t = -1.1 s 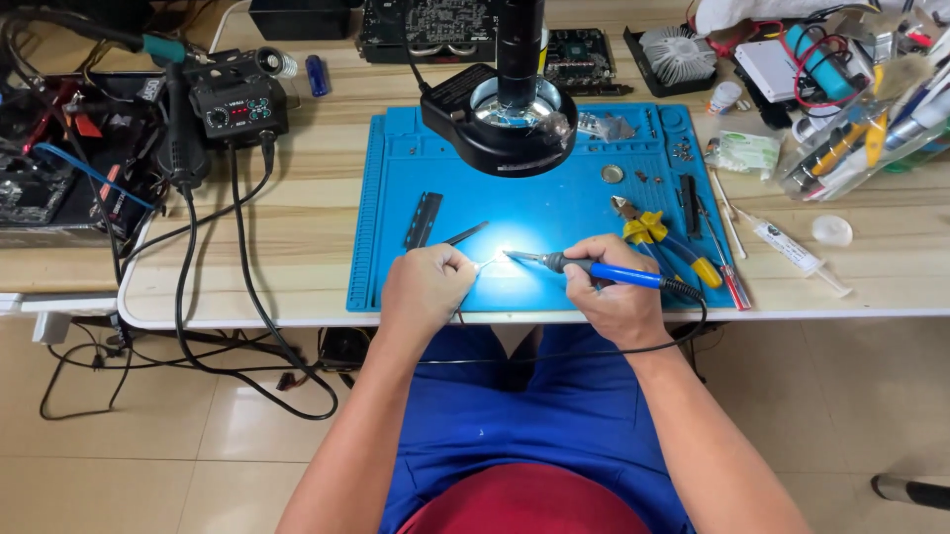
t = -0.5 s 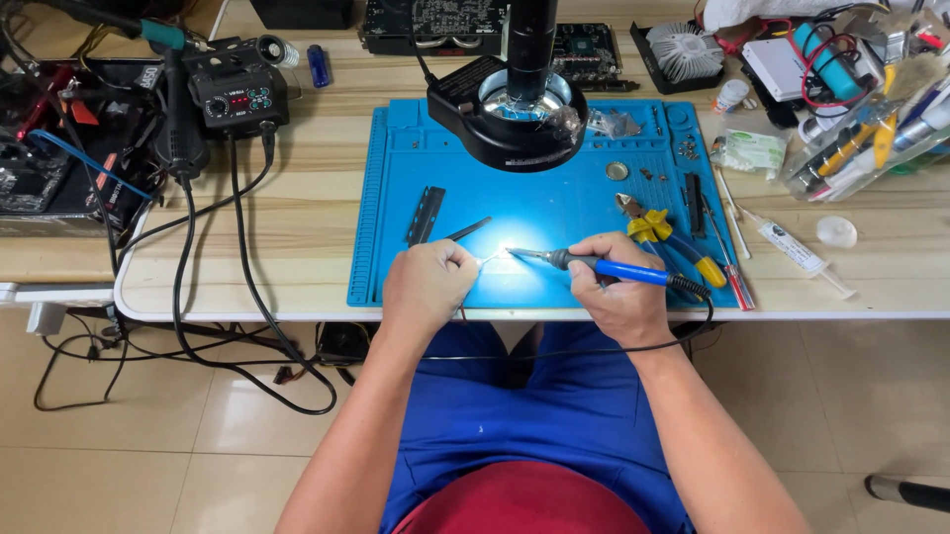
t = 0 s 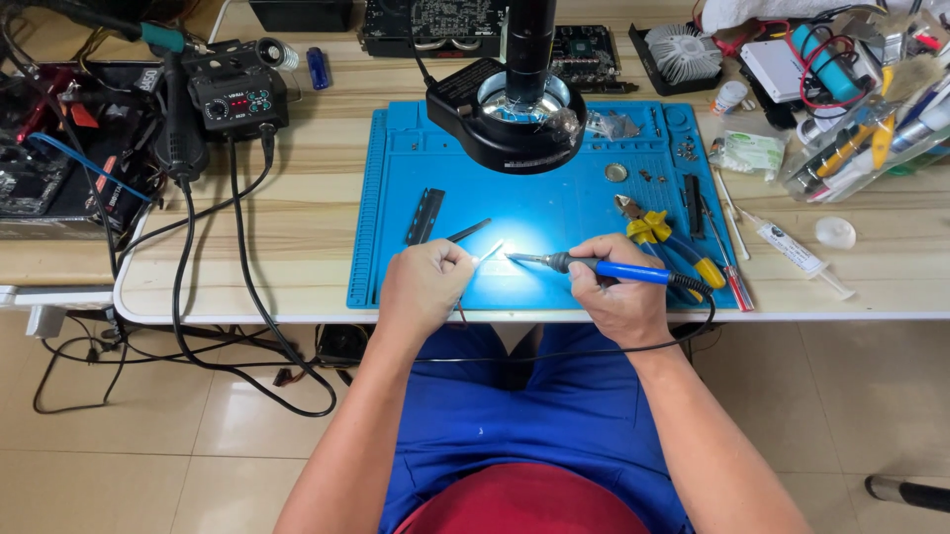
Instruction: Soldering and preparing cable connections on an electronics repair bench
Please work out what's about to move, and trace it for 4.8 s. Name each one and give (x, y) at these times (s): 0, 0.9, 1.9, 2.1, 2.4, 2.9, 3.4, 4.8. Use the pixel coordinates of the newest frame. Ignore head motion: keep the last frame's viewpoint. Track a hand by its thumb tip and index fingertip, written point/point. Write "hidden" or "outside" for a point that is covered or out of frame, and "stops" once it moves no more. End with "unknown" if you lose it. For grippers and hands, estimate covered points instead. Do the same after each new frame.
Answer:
blue soldering iron: (597, 268) (591, 266) (606, 265) (612, 267) (609, 265) (606, 263) (604, 261) (619, 265)
right hand: (575, 258)/(575, 253) (570, 265)/(572, 257) (584, 260)/(585, 252) (592, 256)/(589, 251) (590, 253)/(586, 249) (587, 248)/(584, 248) (583, 248)/(583, 247) (597, 251)/(601, 243)

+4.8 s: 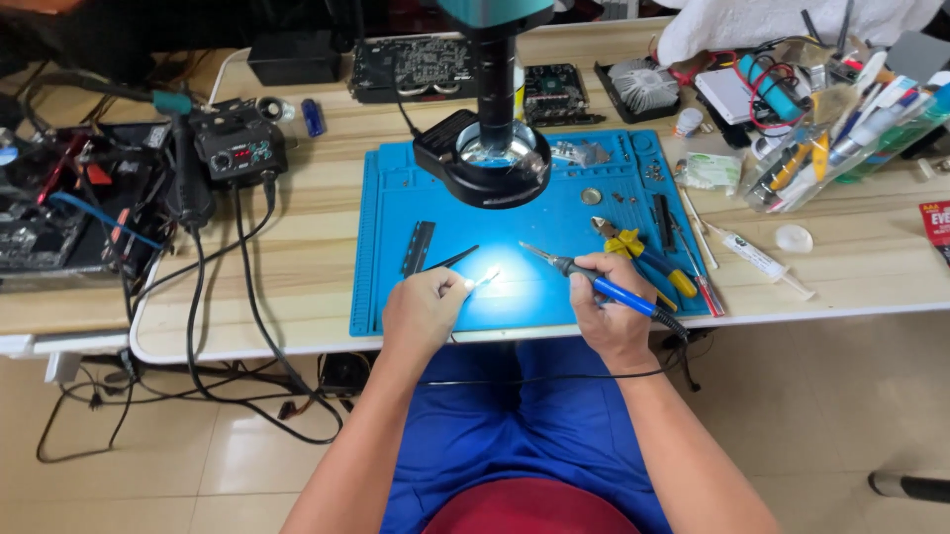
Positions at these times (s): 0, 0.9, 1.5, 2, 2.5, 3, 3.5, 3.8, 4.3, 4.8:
blue soldering iron: (595, 282) (597, 323) (563, 316) (563, 291) (554, 296) (585, 285) (601, 283) (594, 290) (585, 295) (583, 295)
thin cable with white end: (478, 285) (508, 341) (504, 315) (495, 280) (478, 275) (472, 266) (475, 286) stops
left hand: (459, 290)/(462, 302) (504, 349)/(507, 344) (495, 315)/(497, 306) (485, 284)/(486, 279) (470, 278)/(466, 269) (459, 263)/(462, 264) (467, 285)/(465, 270) (464, 289)/(464, 277) (468, 293)/(468, 285) (470, 293)/(468, 285)
right hand: (574, 270)/(577, 263) (571, 314)/(573, 293) (524, 316)/(539, 297) (526, 290)/(534, 272) (519, 293)/(529, 275) (566, 279)/(571, 254) (580, 272)/(580, 265) (576, 278)/(576, 274) (569, 284)/(566, 281) (565, 288)/(562, 283)

